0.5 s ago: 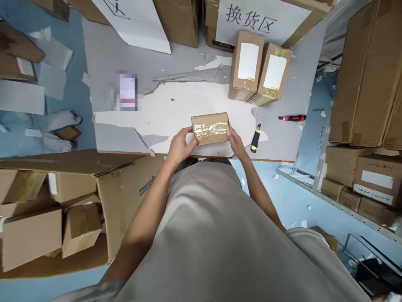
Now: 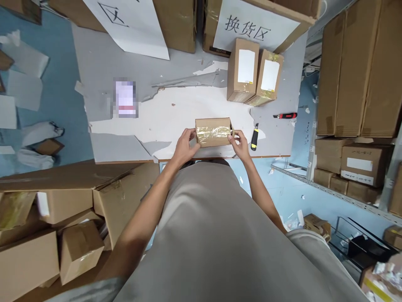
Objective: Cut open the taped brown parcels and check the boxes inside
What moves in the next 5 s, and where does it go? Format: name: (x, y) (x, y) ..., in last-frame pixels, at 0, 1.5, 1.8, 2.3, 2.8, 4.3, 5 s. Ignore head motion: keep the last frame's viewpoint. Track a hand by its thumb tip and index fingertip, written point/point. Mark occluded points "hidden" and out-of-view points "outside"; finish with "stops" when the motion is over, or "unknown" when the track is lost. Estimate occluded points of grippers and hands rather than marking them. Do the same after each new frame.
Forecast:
taped brown cardboard parcel: (214, 132) (203, 124) (212, 123) (217, 126) (200, 135) (212, 133) (213, 133)
white foam wrapping sheet: hidden hidden hidden (232, 126) (232, 126) (232, 126) (207, 132)
left hand: (198, 144)/(199, 131) (182, 141)/(181, 140) (192, 143)/(191, 141) (189, 140)/(185, 135) (188, 133)/(179, 126) (197, 135)/(196, 119) (203, 143)/(205, 117)
right hand: (229, 135)/(231, 136) (217, 138)/(225, 139) (228, 137)/(233, 141) (229, 143)/(221, 144) (211, 143)/(208, 145) (241, 136)/(239, 133) (212, 134)/(208, 135)

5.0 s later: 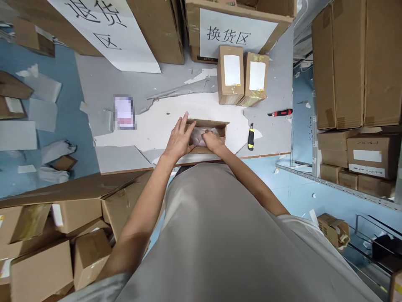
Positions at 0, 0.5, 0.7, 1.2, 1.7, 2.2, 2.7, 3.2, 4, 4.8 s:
taped brown cardboard parcel: (207, 137) (207, 137) (207, 136) (192, 134) (203, 134) (205, 135) (206, 137) (205, 136) (202, 137) (209, 137)
white foam wrapping sheet: (201, 136) (200, 136) (201, 136) (220, 127) (251, 132) (238, 132) (241, 128) stops
flat pink product box: (202, 136) (202, 136) (202, 136) (202, 136) (202, 136) (202, 136) (202, 136) (202, 136) (198, 139) (205, 128)
left hand: (198, 147)/(197, 122) (197, 147)/(196, 122) (198, 147)/(196, 122) (197, 137)/(192, 113) (236, 144)/(247, 137) (200, 143)/(207, 141) (194, 145)/(197, 131) (201, 155)/(193, 119) (198, 153)/(196, 121) (195, 135)/(196, 135)
right hand: (207, 138)/(203, 139) (202, 137)/(204, 136) (211, 137)/(208, 136) (243, 133)/(241, 127) unknown

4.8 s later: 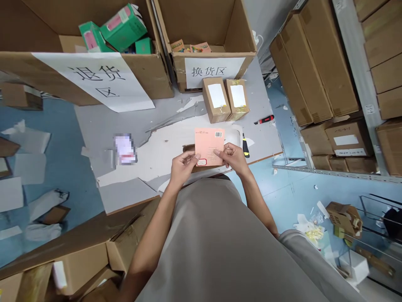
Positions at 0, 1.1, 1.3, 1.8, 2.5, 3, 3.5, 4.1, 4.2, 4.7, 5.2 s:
flat pink product box: (209, 147) (201, 161) (201, 157) (227, 150) (242, 145) (243, 153) (244, 157) (241, 149) (241, 150) (238, 147) (246, 141)
left hand: (201, 155)/(200, 154) (193, 168)/(193, 163) (199, 164)/(196, 158) (225, 158)/(213, 148) (248, 161)/(244, 154) (241, 157)/(232, 152) (237, 158)/(233, 162) (235, 154)/(229, 150) (237, 153)/(228, 149) (231, 148)/(227, 148) (251, 159)/(255, 153)
right hand: (214, 150)/(223, 154) (212, 161)/(212, 153) (213, 159)/(211, 152) (237, 152)/(229, 147) (245, 155)/(237, 151) (256, 154)/(243, 152) (256, 154)/(248, 156) (256, 150)/(247, 146) (254, 150)/(246, 146) (252, 145)/(241, 149) (237, 150)/(234, 148)

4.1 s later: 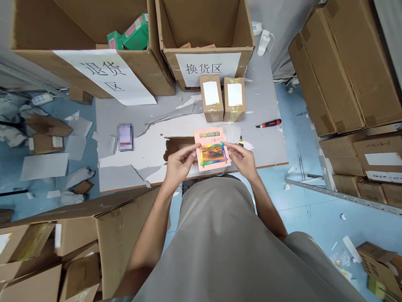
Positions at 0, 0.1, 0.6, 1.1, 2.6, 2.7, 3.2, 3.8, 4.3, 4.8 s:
taped brown cardboard parcel: (180, 146) (180, 146) (180, 146) (180, 146) (180, 146) (180, 146) (180, 146) (180, 146) (180, 146) (193, 154)
white foam wrapping sheet: (231, 134) (231, 134) (231, 134) (231, 134) (231, 134) (231, 134) (224, 146) (222, 151) (180, 148) (184, 152)
flat pink product box: (212, 148) (212, 150) (212, 147) (228, 142) (205, 11) (205, 10) hidden hidden hidden hidden
left hand: (198, 152)/(200, 148) (202, 152)/(201, 147) (195, 144)/(200, 146) (226, 162)/(232, 156) (178, 47)/(172, 32) (180, 58)/(175, 43) (205, 148)/(205, 143) (218, 162)/(222, 151) (177, 150)/(177, 149) (157, 152)/(161, 145)
right hand: (226, 151)/(222, 146) (225, 151)/(222, 147) (225, 145)/(219, 149) (216, 151)/(217, 149) (216, 67)/(219, 60) (216, 81)/(218, 74) (220, 156)/(223, 138) (223, 159)/(225, 156) (191, 155)/(182, 152) unknown

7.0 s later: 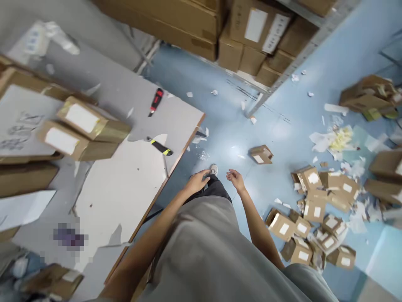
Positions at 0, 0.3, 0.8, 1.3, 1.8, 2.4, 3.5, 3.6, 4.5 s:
taped brown parcel with white labels: (93, 122) (93, 122) (93, 122) (94, 119) (101, 113) (129, 141) (137, 190) (129, 190) (126, 190)
left hand: (210, 178)/(212, 172) (176, 186)/(179, 182) (107, 210)/(116, 202) (43, 207)/(51, 197) (68, 190)/(77, 183) (95, 202)/(98, 195) unknown
right hand: (227, 172)/(229, 171) (200, 169)/(202, 167) (133, 171)/(139, 165) (97, 145)/(99, 133) (103, 136)/(102, 119) (131, 162)/(128, 142) (140, 191)/(143, 182) (134, 188)/(139, 180) (135, 190)/(143, 184)

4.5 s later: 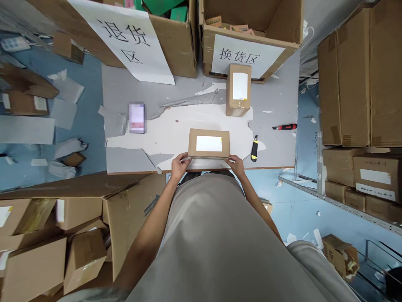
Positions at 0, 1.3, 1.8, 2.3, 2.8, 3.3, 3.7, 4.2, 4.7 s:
taped brown parcel with white labels: (209, 143) (213, 147) (212, 145) (212, 147) (209, 153) (226, 154) (226, 154) (209, 149) (190, 149)
left hand: (192, 157)/(190, 153) (196, 153)/(194, 149) (192, 157)/(193, 154) (191, 147)/(190, 147) (188, 151)/(186, 150) (230, 171)/(232, 159) (232, 174)/(233, 160) (188, 151)/(188, 152) (166, 152)/(167, 151)
right hand: (223, 158)/(224, 156) (227, 152)/(226, 150) (229, 156)/(229, 152) (229, 148)/(228, 151) (227, 154)/(229, 153) (246, 152)/(242, 152) (246, 153)/(243, 154) (227, 149)/(227, 152) (178, 156)/(176, 157)

